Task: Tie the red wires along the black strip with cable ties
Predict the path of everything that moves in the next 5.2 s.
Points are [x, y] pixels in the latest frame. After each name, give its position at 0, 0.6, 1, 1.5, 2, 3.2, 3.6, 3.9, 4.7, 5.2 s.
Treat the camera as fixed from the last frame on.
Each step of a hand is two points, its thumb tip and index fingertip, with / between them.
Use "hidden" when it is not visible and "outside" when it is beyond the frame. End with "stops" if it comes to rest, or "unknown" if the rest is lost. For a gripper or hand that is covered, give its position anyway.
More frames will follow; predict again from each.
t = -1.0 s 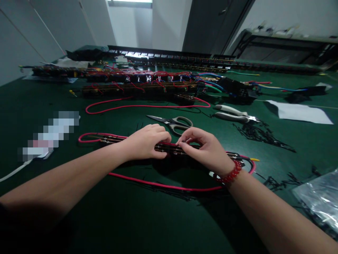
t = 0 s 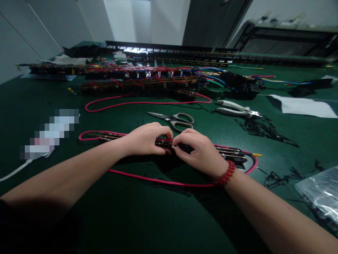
black cable tie: [172, 145] [172, 140] stops
left hand: [167, 151]/[171, 142] [167, 138]/[175, 128] [168, 137]/[171, 137] [168, 137]/[171, 138] [168, 138]/[171, 138] [168, 138]/[175, 139] [169, 138]/[175, 139] [169, 138]/[174, 139] stops
right hand: [176, 146]/[173, 148] [176, 143]/[174, 146] [176, 141]/[175, 144] [176, 140]/[174, 143] [176, 141]/[174, 143] [174, 141]/[177, 143] [175, 140]/[177, 143] [175, 140]/[177, 142] stops

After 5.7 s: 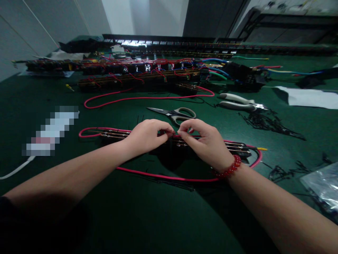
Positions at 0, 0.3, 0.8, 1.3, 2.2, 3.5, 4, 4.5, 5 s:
black cable tie: [176, 132] [177, 132] [176, 131] [172, 129] [171, 125] [172, 130] stops
right hand: [181, 131]/[179, 133] [183, 130]/[181, 131] [182, 128]/[182, 129] [179, 134]/[177, 135] [175, 141]/[173, 137] stops

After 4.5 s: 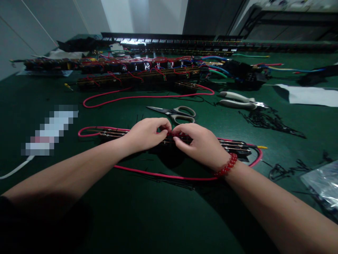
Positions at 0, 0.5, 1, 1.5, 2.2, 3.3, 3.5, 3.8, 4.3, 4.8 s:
left hand: [165, 131]/[170, 132] [165, 131]/[169, 133] [167, 130]/[172, 132] [167, 129]/[171, 132] [171, 145]/[172, 133] [173, 143]/[171, 132] stops
right hand: [175, 138]/[172, 136] [175, 139]/[172, 135] [175, 138]/[172, 136] [175, 138]/[172, 135] [179, 150]/[177, 135] [176, 144]/[175, 134] [177, 145]/[174, 134] [195, 150]/[191, 137] [196, 149]/[195, 139] [196, 147]/[199, 142]

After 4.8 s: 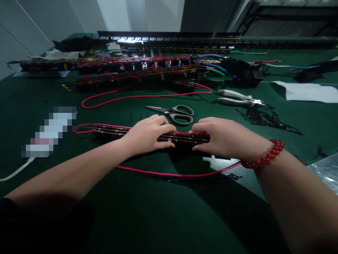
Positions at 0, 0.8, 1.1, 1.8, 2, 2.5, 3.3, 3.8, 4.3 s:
black strip with red wire: [170, 138] [170, 138] [170, 138] [169, 139] [169, 139] [169, 140] [163, 141] stops
black cable tie: hidden hidden hidden hidden hidden hidden hidden [189, 123] [179, 125]
left hand: [174, 143]/[175, 131] [174, 145]/[174, 132] [172, 143]/[174, 132] [174, 144]/[175, 131] [174, 144]/[175, 131] [174, 144]/[175, 131] [169, 144]/[169, 132] [167, 145]/[168, 132] [174, 143]/[167, 135]
right hand: [195, 146]/[197, 141] [195, 145]/[195, 138] [182, 159]/[179, 152] [176, 180]/[172, 183] [174, 179]/[171, 183] [169, 179]/[169, 180] [176, 172]/[174, 175] [192, 121]/[194, 122] [184, 126]/[184, 127]

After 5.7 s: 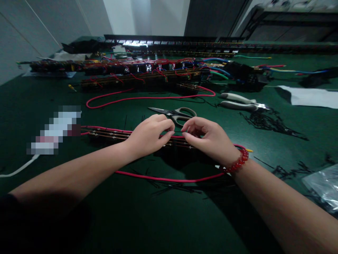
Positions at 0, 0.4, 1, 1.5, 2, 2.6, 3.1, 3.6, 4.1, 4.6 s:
black cable tie: [178, 132] [178, 129] [179, 129] [179, 129] [183, 130] [184, 130] [185, 130] [187, 129] [186, 133] [184, 141]
left hand: [172, 132]/[171, 133] [171, 131]/[171, 132] [171, 132]/[171, 133] [172, 132]/[172, 133] [177, 152]/[176, 134] [175, 150]/[175, 135] [175, 148]/[177, 135] [175, 148]/[178, 136] [174, 148]/[179, 135] [176, 150]/[178, 136]
right hand: [183, 134]/[183, 133] [184, 131]/[185, 129] [185, 128]/[188, 125] [184, 127]/[188, 124] [188, 124]/[190, 124] [190, 124]/[193, 123] [191, 124]/[195, 123] [193, 123]/[198, 122] [190, 128]/[198, 128] [186, 139]/[194, 139]

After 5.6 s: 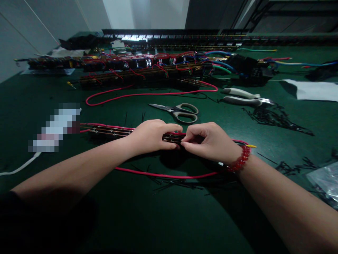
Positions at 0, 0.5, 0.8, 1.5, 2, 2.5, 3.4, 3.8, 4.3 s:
black cable tie: [181, 143] [180, 141] [180, 141] [180, 131] [181, 129] stops
left hand: [176, 145]/[181, 132] [175, 144]/[180, 134] [174, 143]/[180, 134] [176, 145]/[177, 134] [176, 147]/[181, 125] [176, 146]/[181, 126] [177, 146]/[180, 128] [177, 147]/[181, 126] [177, 147]/[182, 124]
right hand: [184, 143]/[187, 147] [182, 143]/[185, 146] [182, 142]/[185, 144] [183, 131]/[183, 130] [184, 129]/[183, 129] [184, 129]/[186, 130] [184, 129]/[185, 130] [184, 130]/[185, 131] [186, 131]/[184, 131]

